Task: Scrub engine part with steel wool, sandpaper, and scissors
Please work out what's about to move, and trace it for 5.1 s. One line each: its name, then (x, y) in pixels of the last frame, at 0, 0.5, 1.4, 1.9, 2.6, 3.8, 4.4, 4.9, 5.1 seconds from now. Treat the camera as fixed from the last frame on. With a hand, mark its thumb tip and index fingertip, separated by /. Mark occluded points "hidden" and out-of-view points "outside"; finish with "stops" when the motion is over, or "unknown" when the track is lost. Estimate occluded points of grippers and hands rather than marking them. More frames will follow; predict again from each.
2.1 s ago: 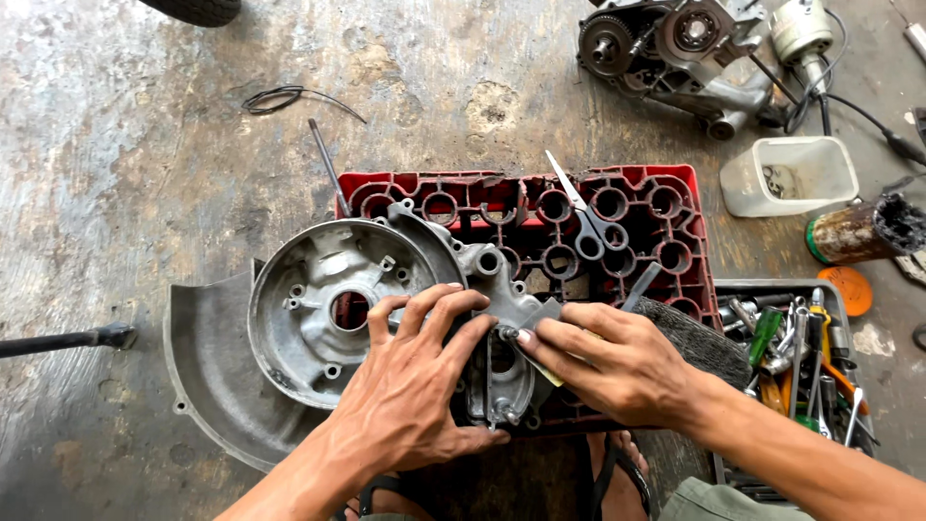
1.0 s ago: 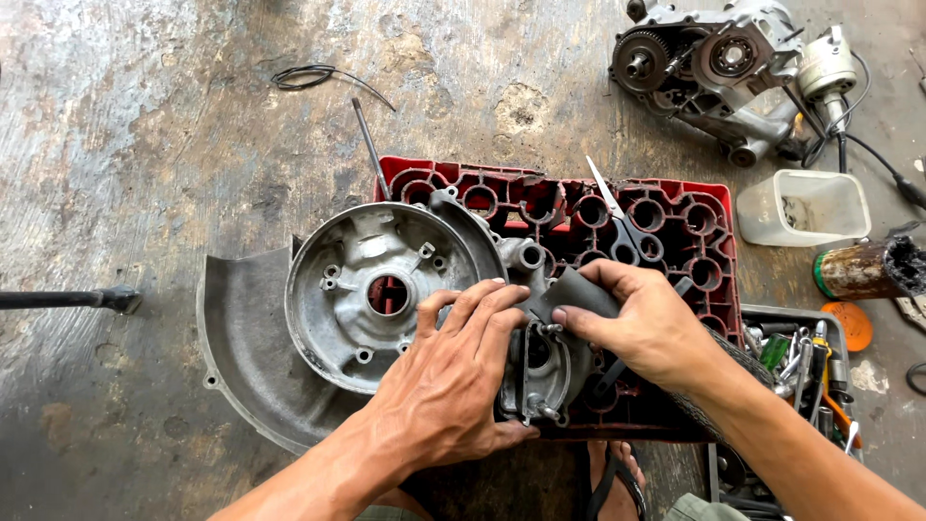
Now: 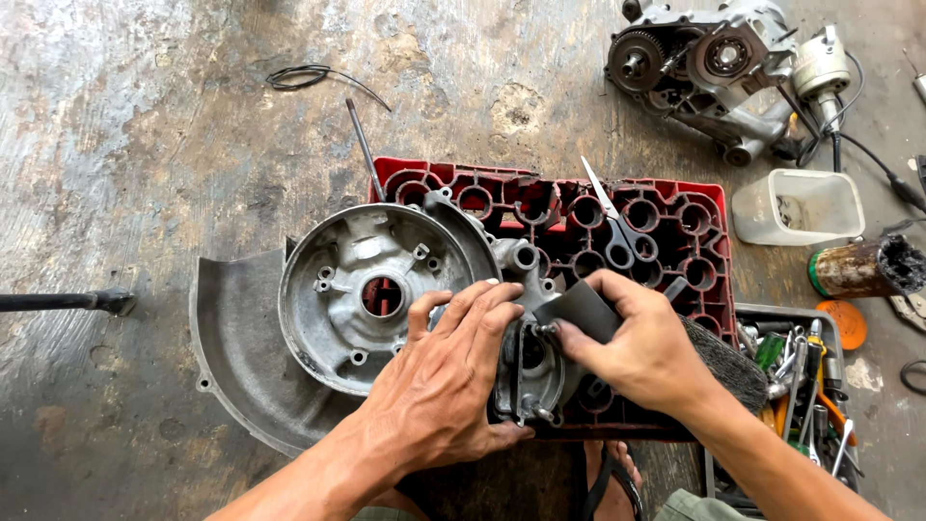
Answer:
folded grey sandpaper with yellow backing: (579, 313) (584, 321) (564, 291) (550, 289) (575, 296) (594, 357) (595, 360) (579, 401) (583, 401)
left hand: (527, 434)/(518, 309) (531, 436)/(519, 313) (530, 434)/(512, 305) (531, 431)/(508, 316) (535, 429)/(507, 320) (531, 435)/(507, 324) stops
right hand: (555, 331)/(573, 320) (557, 347)/(571, 325) (547, 319)/(547, 301) (537, 315)/(535, 303) (559, 325)/(562, 305) (566, 383)/(571, 368) (567, 388)/(576, 367) (553, 408)/(573, 394) (558, 397)/(581, 396)

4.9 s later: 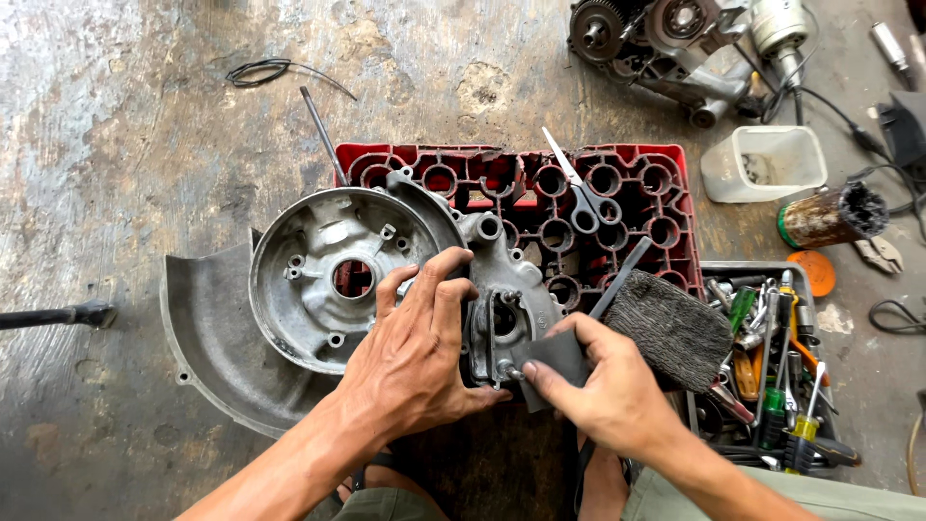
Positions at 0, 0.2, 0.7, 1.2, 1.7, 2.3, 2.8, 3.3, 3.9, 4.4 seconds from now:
folded grey sandpaper with yellow backing: (551, 363) (555, 362) (564, 364) (575, 352) (569, 355) (568, 355) (560, 378) (614, 251) (556, 246) (554, 244)
right hand: (527, 372)/(546, 357) (531, 361)/(554, 358) (533, 371)/(550, 359) (545, 358)/(568, 345) (542, 360)/(563, 348) (541, 355)/(565, 347) (534, 378)/(557, 373) (594, 267)/(604, 239) (586, 249)/(559, 214) (584, 210)/(584, 180)

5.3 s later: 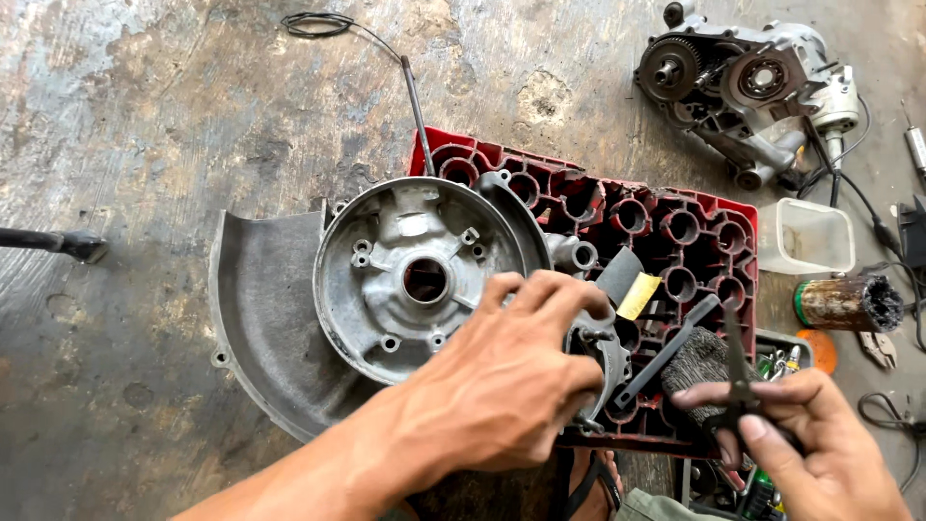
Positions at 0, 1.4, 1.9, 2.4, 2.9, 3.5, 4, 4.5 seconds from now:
grey metal engine crankcase half: (421, 318) (422, 317) (422, 317) (422, 317) (405, 307) (416, 315) stops
scissors with dark grey handles: (742, 397) (717, 447) (715, 376) (726, 386) (629, 431) (657, 436) (653, 412) (658, 404)
left hand: (574, 400)/(556, 408) (602, 353)/(575, 333) (668, 434)/(629, 431) (632, 338)/(528, 393) (561, 316)/(563, 275) (550, 382)/(560, 309) (534, 402)/(555, 308) (536, 401)/(551, 313)
right hand: (747, 424)/(763, 413) (719, 492)/(714, 406) (743, 436)/(761, 330) (719, 425)/(711, 398) (636, 454)/(625, 438) (677, 445)/(668, 429) (670, 398)/(699, 424) (678, 400)/(712, 415)

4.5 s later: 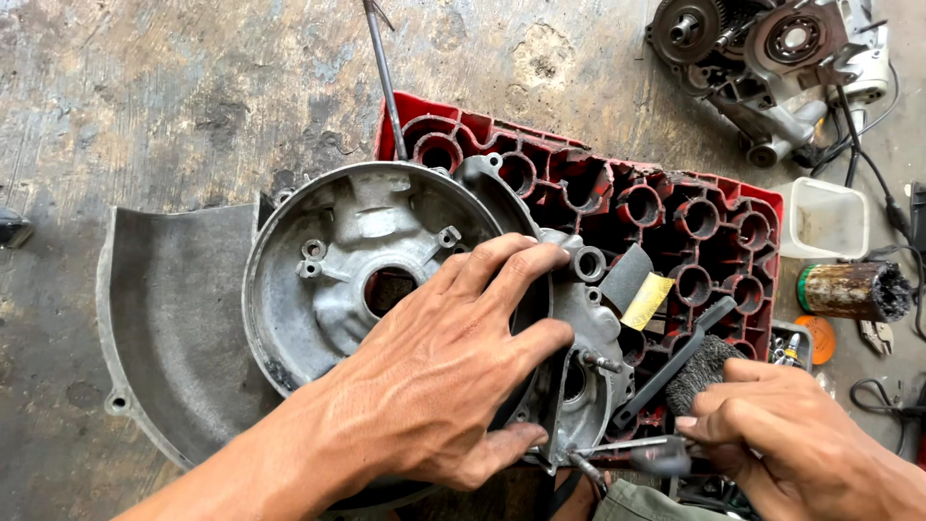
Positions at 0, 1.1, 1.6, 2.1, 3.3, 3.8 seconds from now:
grey metal engine crankcase half: (382, 342) (378, 336) (378, 327) (377, 323) (558, 201) (544, 210)
scissors with dark grey handles: (671, 441) (670, 459) (677, 449) (692, 448) (598, 428) (596, 426)
left hand: (528, 444)/(550, 339) (535, 434)/(560, 321) (568, 377)/(573, 316) (257, 285)/(69, 281) (402, 58)/(368, 16) (555, 430)/(517, 359)
right hand: (693, 436)/(733, 454) (689, 441)/(721, 473) (689, 439)/(714, 450) (726, 441)/(702, 436) (612, 441)/(616, 432) (609, 439)/(613, 433)

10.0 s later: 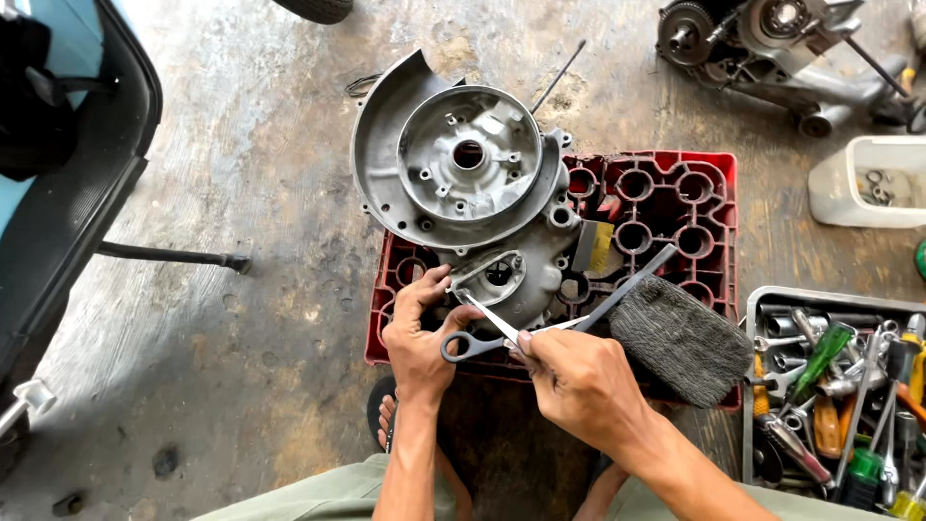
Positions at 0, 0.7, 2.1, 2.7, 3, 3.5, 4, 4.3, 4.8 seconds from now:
folded grey sandpaper with yellow backing: (593, 247) (593, 247) (593, 247) (593, 247) (593, 247) (613, 248) (559, 246) (519, 273) (501, 295)
scissors with dark grey handles: (514, 339) (519, 333) (667, 233) (672, 196) (656, 191) (647, 196) stops
left hand: (479, 306)/(450, 289) (482, 304)/(453, 281) (401, 263)/(408, 253) (354, 217)/(357, 208) (366, 198)/(351, 186) (373, 201)/(350, 193) (381, 215)/(369, 198) stops
right hand: (522, 347)/(534, 359) (530, 346)/(539, 352) (663, 260)/(685, 238) (679, 214)/(690, 197) (609, 216)/(633, 212) (621, 242)/(628, 213) (548, 242)/(554, 218) (499, 287)/(515, 252) (486, 301)/(503, 277)

